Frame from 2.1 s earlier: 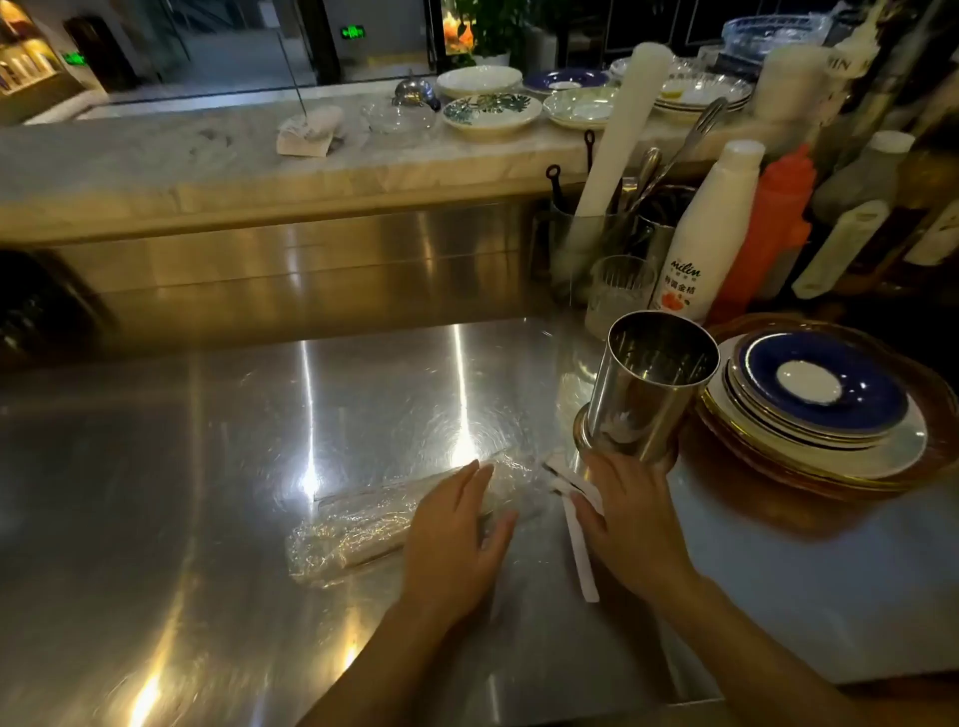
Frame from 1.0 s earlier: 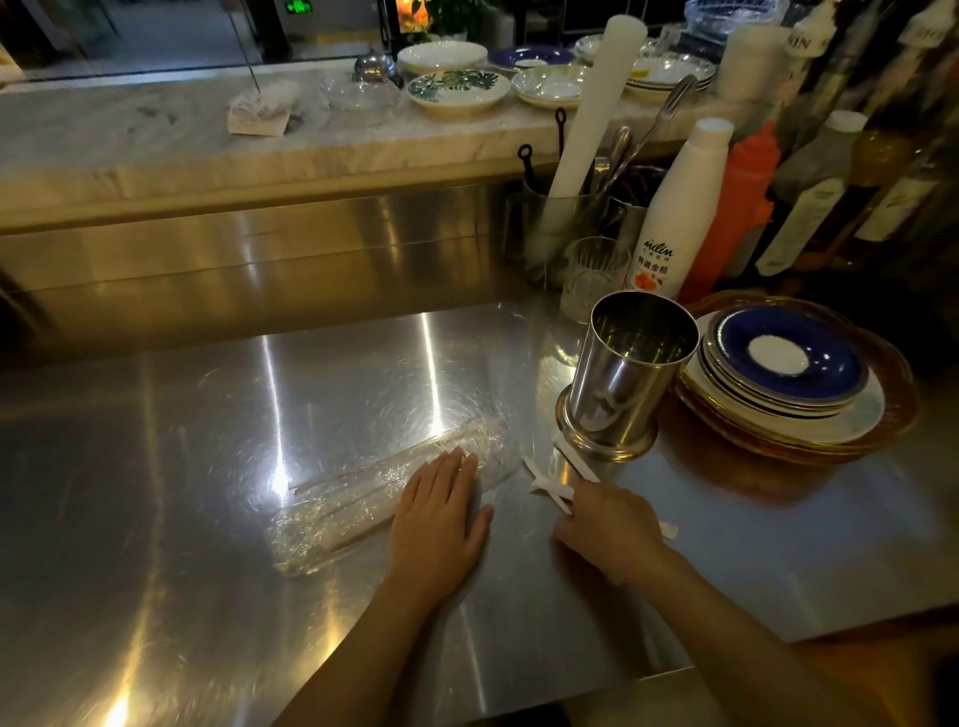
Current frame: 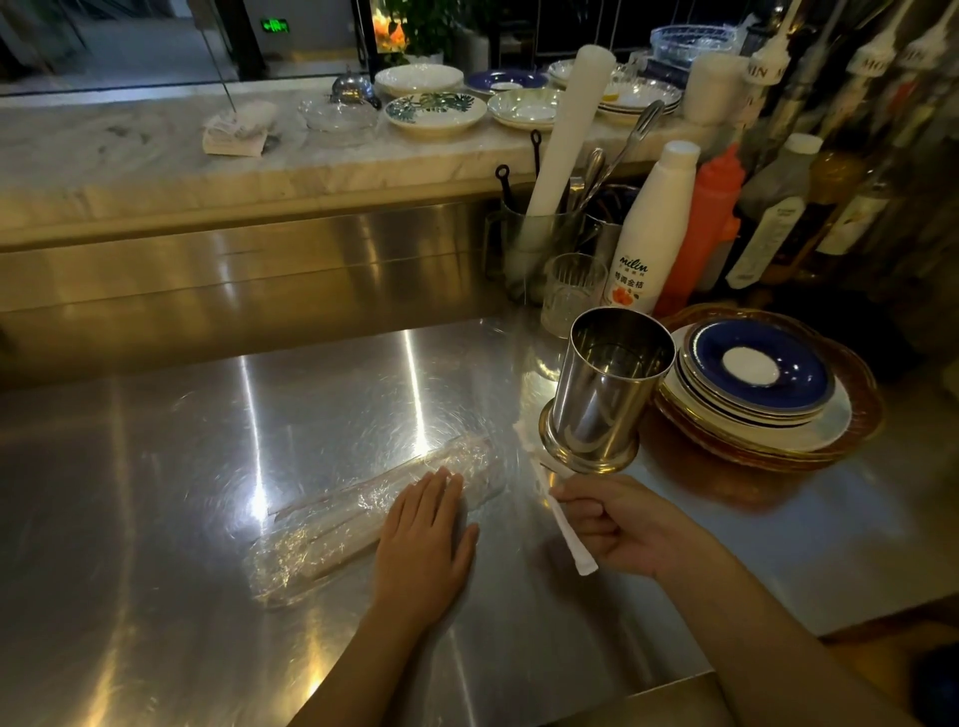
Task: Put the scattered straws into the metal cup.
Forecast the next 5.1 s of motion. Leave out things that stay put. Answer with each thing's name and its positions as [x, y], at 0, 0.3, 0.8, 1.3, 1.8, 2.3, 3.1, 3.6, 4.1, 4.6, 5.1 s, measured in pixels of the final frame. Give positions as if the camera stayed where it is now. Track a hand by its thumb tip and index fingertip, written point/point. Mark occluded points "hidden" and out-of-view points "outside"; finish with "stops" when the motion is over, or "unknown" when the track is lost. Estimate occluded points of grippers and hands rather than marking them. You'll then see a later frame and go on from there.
paper-wrapped straw: [557, 511] [564, 431] [634, 325] [613, 299] hidden hidden hidden hidden hidden hidden hidden
paper-wrapped straw: [539, 439] [518, 408] [507, 425] [507, 425] [507, 425] [501, 422] [576, 475] [588, 485] [564, 424] [641, 300] hidden
paper-wrapped straw: [597, 505] [597, 505] [597, 505] [597, 505] [597, 505] [596, 502] [594, 497] [592, 495] [570, 435] [640, 308] hidden
right hand: [549, 498]/[563, 490] [563, 430]/[579, 449] [634, 319]/[626, 325] [612, 311]/[616, 312] [533, 335]/[535, 334] [494, 427]/[496, 399] [574, 476]/[565, 462] [592, 509]/[588, 489] [556, 433]/[562, 443] [629, 301]/[636, 272] [595, 303]/[603, 295]

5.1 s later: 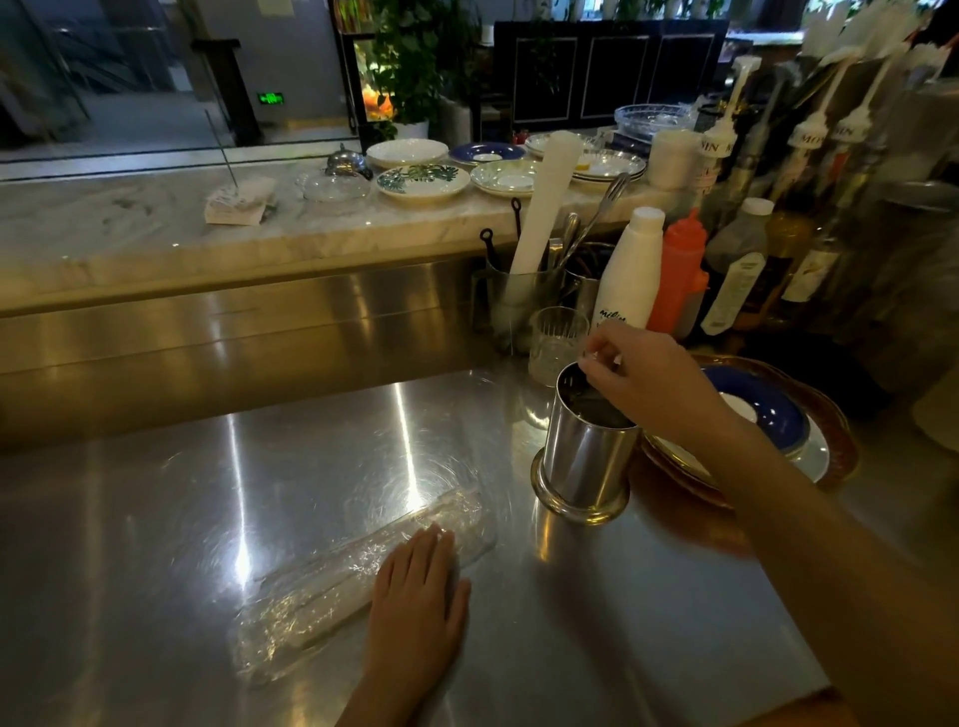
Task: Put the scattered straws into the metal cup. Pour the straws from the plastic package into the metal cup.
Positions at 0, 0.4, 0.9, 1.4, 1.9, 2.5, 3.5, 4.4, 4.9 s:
clear plastic bag: [363, 583] [360, 582] [369, 577] [378, 566] [394, 579] [375, 573] [364, 515] [366, 493] [380, 464]
bundle of paper-wrapped straws: [360, 591] [360, 591] [370, 580] [384, 570] [398, 596] [384, 603] [392, 588] [413, 617] [417, 598]
left hand: [464, 584]/[449, 549] [452, 580]/[444, 545] [371, 570]/[337, 529] [371, 603]/[365, 576] [434, 632]/[409, 580] [415, 622]/[404, 592] [423, 591]/[417, 566] [444, 624]/[429, 597] [457, 640]/[442, 600]
right hand: [579, 358]/[587, 350] [466, 445]/[467, 444] [405, 557]/[393, 504] [429, 565]/[426, 545] [416, 517]/[419, 483] [413, 499]/[419, 505] [399, 456]/[415, 467] [408, 397]/[425, 405] [422, 343]/[439, 348]

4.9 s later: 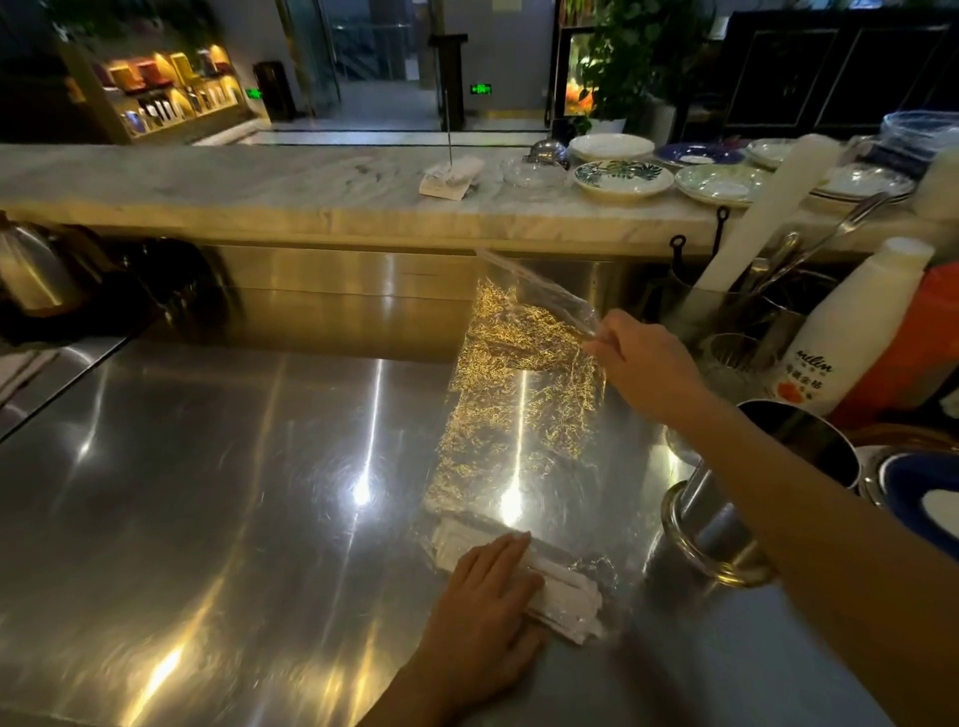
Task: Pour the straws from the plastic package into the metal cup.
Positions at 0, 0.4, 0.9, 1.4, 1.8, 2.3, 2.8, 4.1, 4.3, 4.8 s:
clear plastic bag: [517, 442] [527, 437] [522, 454] [543, 447] [539, 428] [499, 382] [483, 336] [521, 427] [527, 430] [537, 409]
bundle of paper-wrapped straws: [517, 579] [517, 579] [519, 572] [523, 566] [524, 553] [534, 535] [608, 496] [649, 469] [667, 458] [598, 469]
left hand: [547, 635]/[541, 591] [548, 628]/[542, 588] [588, 334]/[606, 284] [545, 295]/[547, 303] [606, 295]/[595, 231] [660, 209]/[652, 213] [688, 341]/[685, 306] [491, 332]/[494, 333] [481, 324]/[485, 325] [495, 335]/[494, 322]
right hand: [587, 338]/[603, 347] [592, 334]/[608, 344] [558, 332]/[564, 324] [616, 337]/[701, 233] [648, 342]/[644, 334] [629, 370]/[625, 363] [637, 370]/[634, 374] [688, 379]/[693, 372] [706, 353]/[706, 350] [698, 356]/[693, 351]

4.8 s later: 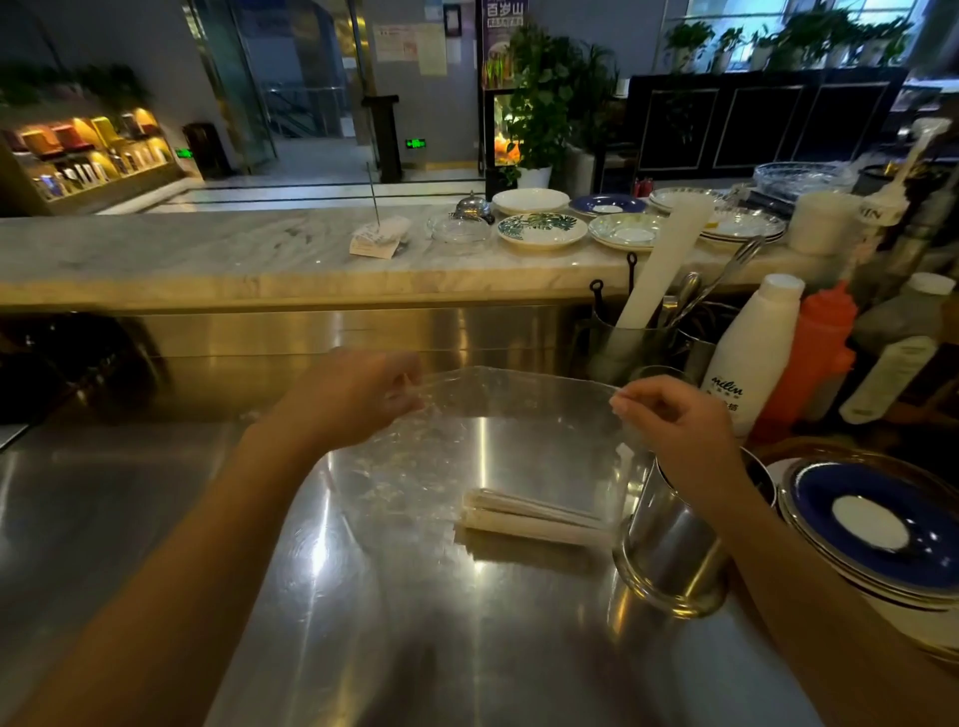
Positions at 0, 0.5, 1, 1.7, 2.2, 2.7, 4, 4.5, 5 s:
clear plastic bag: [472, 465] [454, 468] [460, 478] [473, 475] [485, 464] [544, 348] outside outside outside
bundle of paper-wrapped straws: [536, 520] [529, 523] [523, 539] [528, 546] [536, 537] [576, 450] outside outside outside
left hand: [425, 394]/[424, 381] [433, 372]/[431, 375] [439, 408]/[439, 379] [503, 392]/[506, 390] [540, 376]/[539, 383] [601, 246]/[603, 253] outside outside outside
right hand: [616, 398]/[610, 395] [603, 396]/[600, 391] [592, 425]/[589, 427] [621, 425]/[619, 424] [619, 439]/[632, 407] [671, 435]/[682, 410] outside outside outside

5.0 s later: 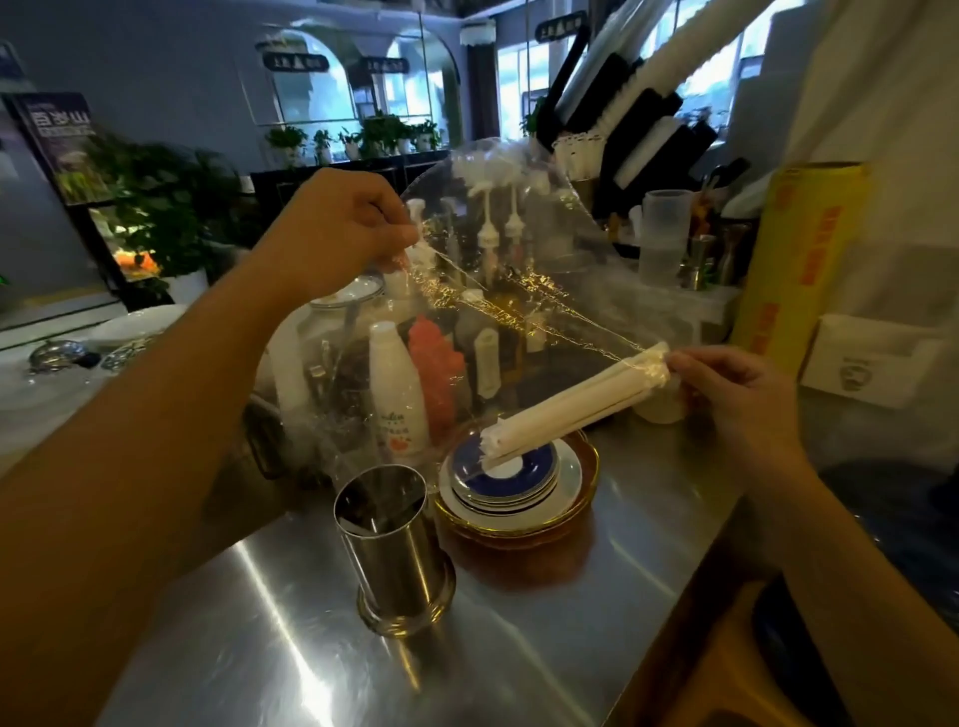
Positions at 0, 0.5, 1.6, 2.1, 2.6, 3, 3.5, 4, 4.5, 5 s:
clear plastic bag: [472, 315] [396, 335] [394, 353] [341, 352] [291, 367] [275, 371] [238, 354] [203, 330] [160, 309] [138, 335]
bundle of paper-wrapped straws: [574, 405] [512, 417] [477, 445] [447, 434] [398, 484] [395, 483] [386, 481] [391, 498] stops
left hand: [417, 229]/[409, 231] [335, 263]/[331, 265] [333, 310]/[325, 297] [256, 319]/[257, 323] [211, 344]/[216, 353] [194, 360]/[197, 368] [154, 348]/[160, 359] [89, 327]/[119, 351] [55, 301]/[89, 329] [22, 308]/[56, 335]
right hand: [674, 356]/[668, 350] [614, 332]/[614, 331] [569, 377]/[563, 376] [530, 338]/[522, 338] [487, 330]/[482, 329] [448, 403]/[443, 399] [425, 362]/[416, 369] [400, 316]/[395, 325] [396, 283]/[396, 292] [384, 290]/[385, 301]

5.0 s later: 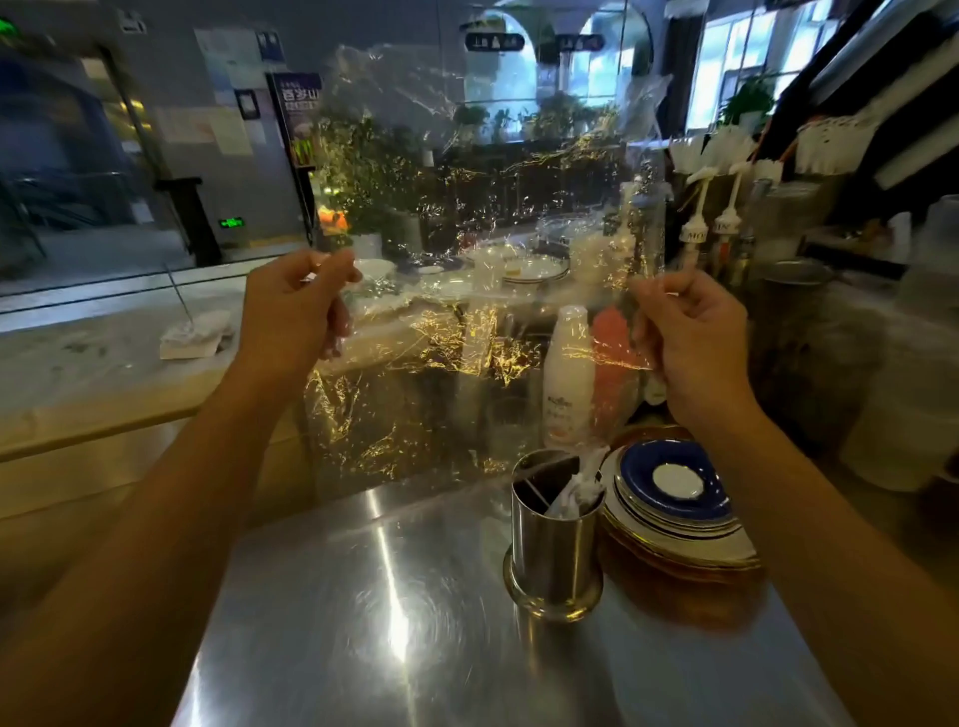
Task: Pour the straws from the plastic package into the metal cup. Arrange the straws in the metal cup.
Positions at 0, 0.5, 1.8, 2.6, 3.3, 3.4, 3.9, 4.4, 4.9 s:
clear plastic bag: [487, 285] [415, 400] [365, 720] [361, 626] stops
left hand: [342, 246]/[360, 273] [287, 324]/[305, 350] [278, 641]/[253, 615] [589, 476]/[579, 441] [577, 477]/[569, 478] [586, 490]/[577, 481] [575, 529]/[575, 511] [581, 519]/[566, 508] [590, 511]/[566, 506]
right hand: [641, 274]/[642, 286] [562, 340]/[568, 357] [449, 593]/[454, 579] [589, 449]/[584, 425] [575, 467]/[574, 461] [564, 456]/[565, 452] [541, 460]/[554, 451] [568, 477]/[565, 482] [564, 480]/[558, 482]

